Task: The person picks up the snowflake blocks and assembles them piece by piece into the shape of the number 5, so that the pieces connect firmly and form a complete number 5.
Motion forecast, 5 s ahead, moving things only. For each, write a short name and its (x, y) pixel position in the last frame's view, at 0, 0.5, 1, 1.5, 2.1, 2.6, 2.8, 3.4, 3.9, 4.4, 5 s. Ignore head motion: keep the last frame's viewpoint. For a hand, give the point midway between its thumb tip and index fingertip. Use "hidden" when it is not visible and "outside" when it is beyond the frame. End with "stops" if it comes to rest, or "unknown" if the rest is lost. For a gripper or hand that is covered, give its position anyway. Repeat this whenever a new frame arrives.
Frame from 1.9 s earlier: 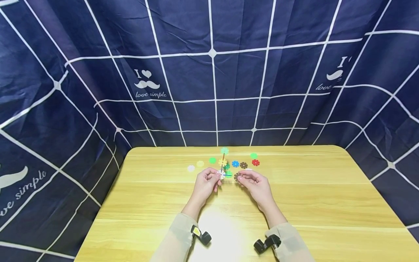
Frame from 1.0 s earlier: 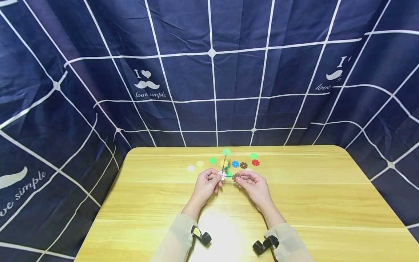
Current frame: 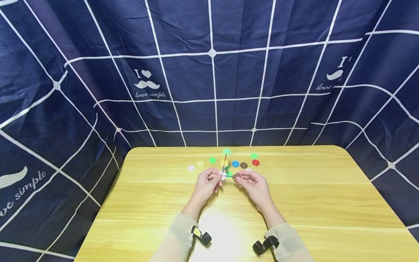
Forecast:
red snowflake block: (256, 162) (256, 162) (256, 162) (256, 162) (256, 162) (256, 162) (256, 162) (256, 162) (256, 163) (260, 167) (257, 174)
right hand: (244, 177) (243, 178) (243, 179) (242, 180) (242, 180) (256, 172) (264, 168) (264, 162) (264, 165) (269, 166) (265, 173)

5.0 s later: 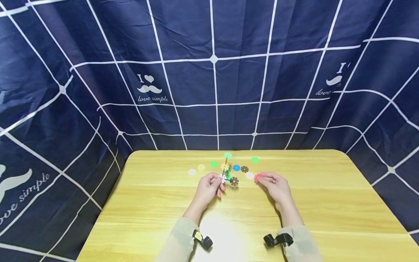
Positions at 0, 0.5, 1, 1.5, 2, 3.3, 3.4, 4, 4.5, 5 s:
red snowflake block: (258, 178) (248, 176) (243, 177) (240, 178) stops
right hand: (266, 177) (255, 177) (251, 178) (248, 180) (248, 180) (247, 182) (246, 182) (245, 183) (247, 183) (254, 177)

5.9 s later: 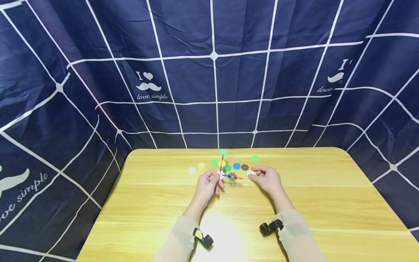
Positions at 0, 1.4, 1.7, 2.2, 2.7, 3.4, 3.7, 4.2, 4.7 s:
brown snowflake block: (233, 177) (232, 176) (232, 175) (232, 176) (232, 176) (232, 177) (229, 178) (223, 181) (228, 170)
red snowflake block: (240, 178) (238, 177) (238, 176) (239, 177) (238, 178) (238, 180) (234, 183) (226, 186) (229, 176)
white snowflake block: (251, 173) (246, 179) (246, 179) (245, 180) (244, 181) (243, 182) (238, 187) (230, 192) (230, 183)
left hand: (227, 177) (226, 177) (226, 177) (226, 177) (226, 177) (227, 177) (224, 174) (223, 171) (233, 183)
right hand: (257, 174) (253, 179) (253, 179) (251, 179) (251, 180) (250, 181) (246, 186) (238, 192) (240, 184)

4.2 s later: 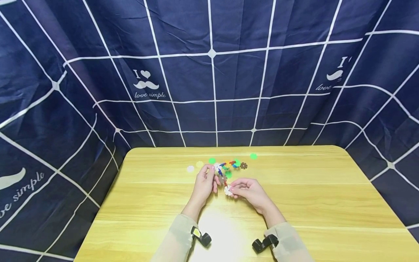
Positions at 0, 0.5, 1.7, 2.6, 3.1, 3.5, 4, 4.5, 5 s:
multicolored snowflake block assembly: (225, 171) (231, 165) (224, 160) (224, 161) (224, 161) (225, 161) stops
brown snowflake block: (222, 180) (227, 168) (220, 166) stops
red snowflake block: (225, 185) (228, 175) (221, 171) stops
white snowflake block: (228, 191) (229, 182) (224, 176) stops
green snowflake block: (253, 156) (253, 156) (253, 156) (254, 171) (245, 176) (238, 176) (234, 176) stops
left hand: (222, 170) (232, 182) stops
right hand: (237, 191) (238, 183) (261, 158) (261, 169) (251, 176) (245, 178) (242, 178) stops

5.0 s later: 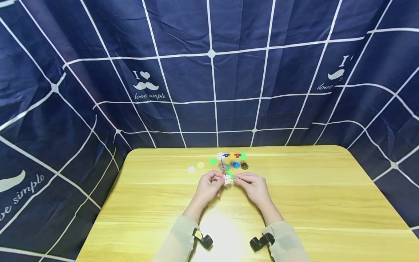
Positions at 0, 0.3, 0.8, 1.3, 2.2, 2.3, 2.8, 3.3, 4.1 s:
brown snowflake block: (244, 166) (244, 166) (244, 166) (244, 166) (245, 166) (245, 167) (247, 169) (247, 174) (245, 174)
right hand: (241, 179) (240, 180) (240, 179) (254, 170) (252, 167) (252, 168) (253, 170) stops

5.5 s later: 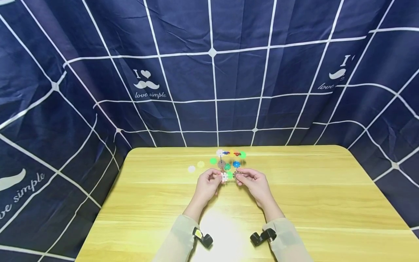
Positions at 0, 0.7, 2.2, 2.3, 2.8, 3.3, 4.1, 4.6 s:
multicolored snowflake block assembly: (227, 162) (228, 162) (244, 158) (245, 157) (245, 159) (245, 160) (245, 159) (251, 160)
brown snowflake block: (221, 164) (222, 165) (240, 154) (242, 153) (241, 156) (241, 157) (241, 157) (250, 157)
red snowflake block: (223, 170) (223, 171) (236, 158) (237, 157) (237, 159) (237, 160) (237, 159) (244, 158)
white snowflake block: (225, 177) (224, 178) (231, 161) (232, 160) (232, 162) (232, 163) (233, 162) (239, 157)
green snowflake block: (230, 176) (230, 177) (234, 166) (236, 166) (236, 166) (235, 167) (236, 167) (241, 163)
left hand: (229, 178) (228, 178) (228, 175) (229, 177) (232, 177) (235, 182) (233, 182) (238, 180)

